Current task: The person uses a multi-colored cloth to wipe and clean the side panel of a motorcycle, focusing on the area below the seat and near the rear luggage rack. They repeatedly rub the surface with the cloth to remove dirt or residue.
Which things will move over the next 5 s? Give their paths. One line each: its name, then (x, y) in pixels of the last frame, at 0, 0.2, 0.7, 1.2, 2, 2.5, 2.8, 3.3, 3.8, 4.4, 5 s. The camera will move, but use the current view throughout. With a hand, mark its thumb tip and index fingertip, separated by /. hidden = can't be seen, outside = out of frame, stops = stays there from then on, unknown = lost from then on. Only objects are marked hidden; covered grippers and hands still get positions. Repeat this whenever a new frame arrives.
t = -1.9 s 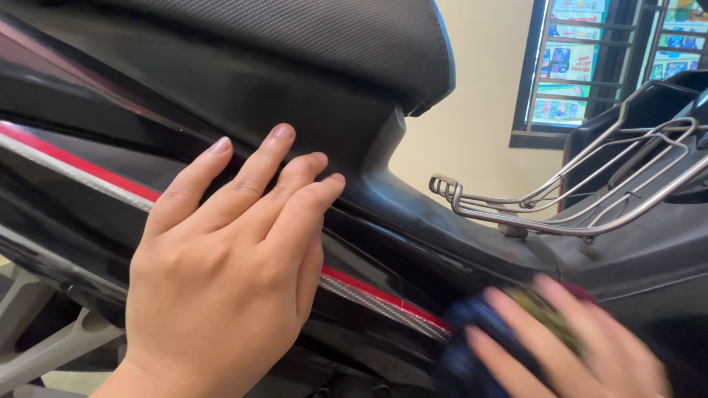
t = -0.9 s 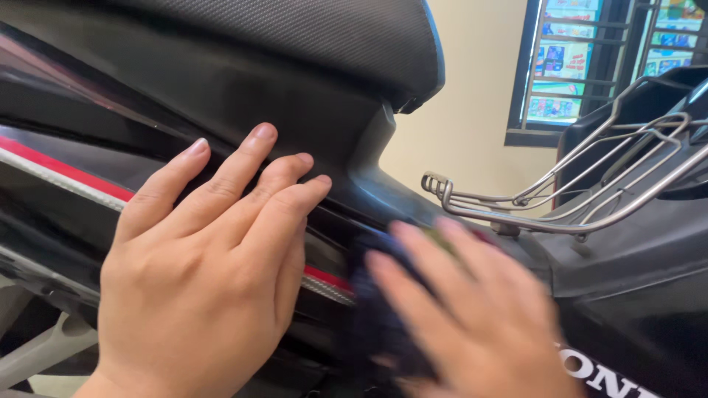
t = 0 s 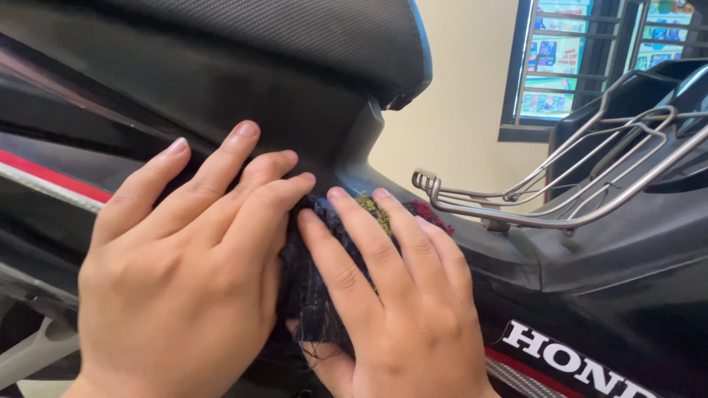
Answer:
multi-colored cloth: (352, 260) (465, 323) (439, 309) (429, 301) (434, 304) (449, 314) (483, 334) (473, 328) (447, 319) (499, 338) (444, 310)
left hand: (270, 212)/(305, 190) (268, 207)/(304, 194) (267, 206)/(307, 193) (276, 203)/(313, 192) (279, 212)/(315, 196) stops
right hand: (303, 332)/(318, 233) (439, 366)/(428, 298) (414, 359)/(404, 288) (391, 378)/(394, 279) (374, 359)/(398, 270) (406, 362)/(410, 286) (457, 357)/(435, 313) (448, 356)/(427, 305) (397, 382)/(406, 294) (465, 366)/(443, 318) unknown

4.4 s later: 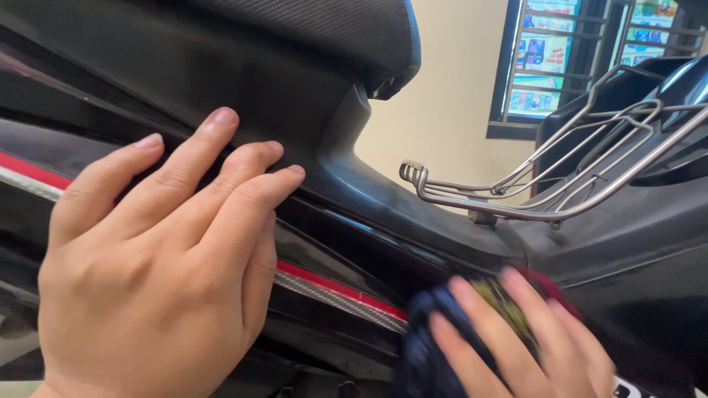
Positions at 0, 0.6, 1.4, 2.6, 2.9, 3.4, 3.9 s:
multi-colored cloth: (482, 332) (427, 303) (353, 265) (463, 318) (340, 248) (399, 287) (422, 296)
left hand: (251, 201)/(292, 183) (254, 202)/(295, 183) (247, 204)/(286, 183) (256, 206)/(292, 187) (264, 214)/(300, 184) (262, 216)/(297, 188) (270, 214)/(303, 187)

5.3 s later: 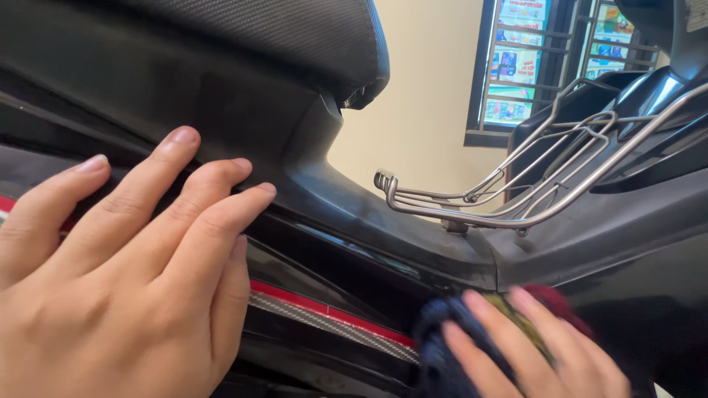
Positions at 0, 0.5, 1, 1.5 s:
multi-colored cloth: (496, 343) (462, 324) (452, 339) (422, 328)
right hand: (479, 340)/(435, 314) (415, 353)/(407, 298) (409, 392)/(392, 322) (377, 383)/(370, 291)

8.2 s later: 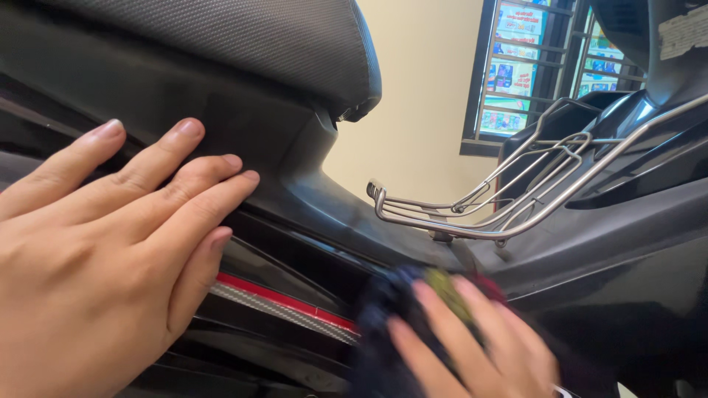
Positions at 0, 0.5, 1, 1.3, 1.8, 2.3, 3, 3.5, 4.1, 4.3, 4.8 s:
multi-colored cloth: (420, 329) (409, 330) (378, 321) (396, 326) (442, 358) (475, 340) (337, 289) (317, 292) (309, 285) (457, 371) (453, 381)
right hand: (409, 363)/(388, 317) (405, 394)/(384, 315) (378, 380)/(355, 309) (385, 356)/(360, 303) outside/(412, 322) (453, 355)/(428, 336) (306, 361)/(338, 261) (300, 367)/(317, 266) (294, 358)/(292, 270) outside/(423, 357) outside/(417, 374)

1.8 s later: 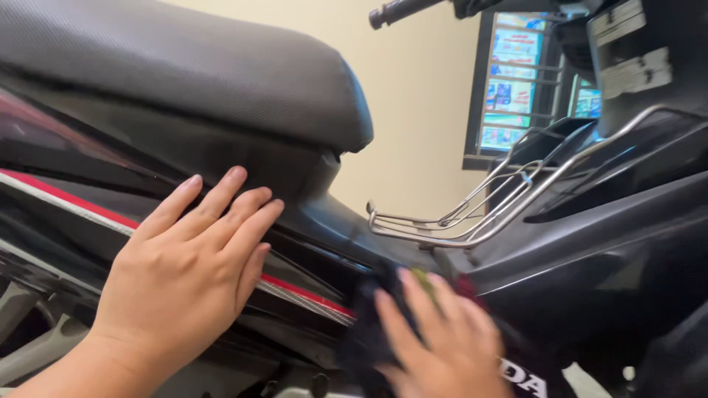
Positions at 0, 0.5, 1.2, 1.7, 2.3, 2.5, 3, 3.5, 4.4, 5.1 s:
multi-colored cloth: (400, 323) (426, 314) (333, 280) (319, 281) (313, 275) (413, 334) (410, 341) (406, 364) (321, 296) (419, 350)
left hand: (265, 247)/(278, 211) (273, 262)/(288, 216) (268, 245)/(291, 210) (269, 243)/(285, 221) (262, 252)/(274, 223) (261, 262)/(267, 224) (267, 261)/(279, 233) (270, 260)/(287, 235) (277, 258)/(294, 234) (270, 255)/(287, 235)
right hand: (371, 359)/(379, 298) (411, 324)/(395, 311) (313, 330)/(332, 260) (308, 331)/(318, 263) (305, 322)/(303, 264) (406, 377)/(388, 322) (405, 379)/(384, 334) (391, 389)/(364, 368) (324, 353)/(315, 289) (412, 372)/(392, 332)

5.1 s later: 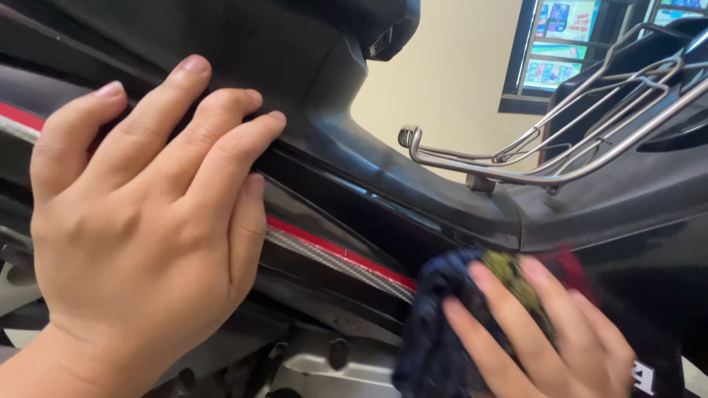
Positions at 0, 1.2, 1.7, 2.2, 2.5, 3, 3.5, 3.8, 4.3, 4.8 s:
multi-colored cloth: (485, 318) (406, 266) (469, 283) (503, 299) (380, 252) (352, 212) (335, 218) (487, 286) (517, 296) (490, 334)
left hand: (243, 160)/(275, 131) (265, 159)/(279, 122) (254, 158)/(285, 124) (247, 160)/(283, 131) (262, 172)/(284, 127) (267, 170)/(287, 129) (265, 164)/(290, 125) (267, 165)/(288, 129) (283, 165)/(303, 122) (264, 176)/(290, 143)
right hand: (474, 350)/(439, 290) (380, 328)/(387, 231) (437, 308)/(428, 249) (470, 331)/(461, 266) (389, 320)/(376, 216) (352, 277)/(367, 171) (327, 298)/(333, 191) (458, 320)/(442, 257) (485, 300)/(457, 284) (470, 367)/(438, 313)

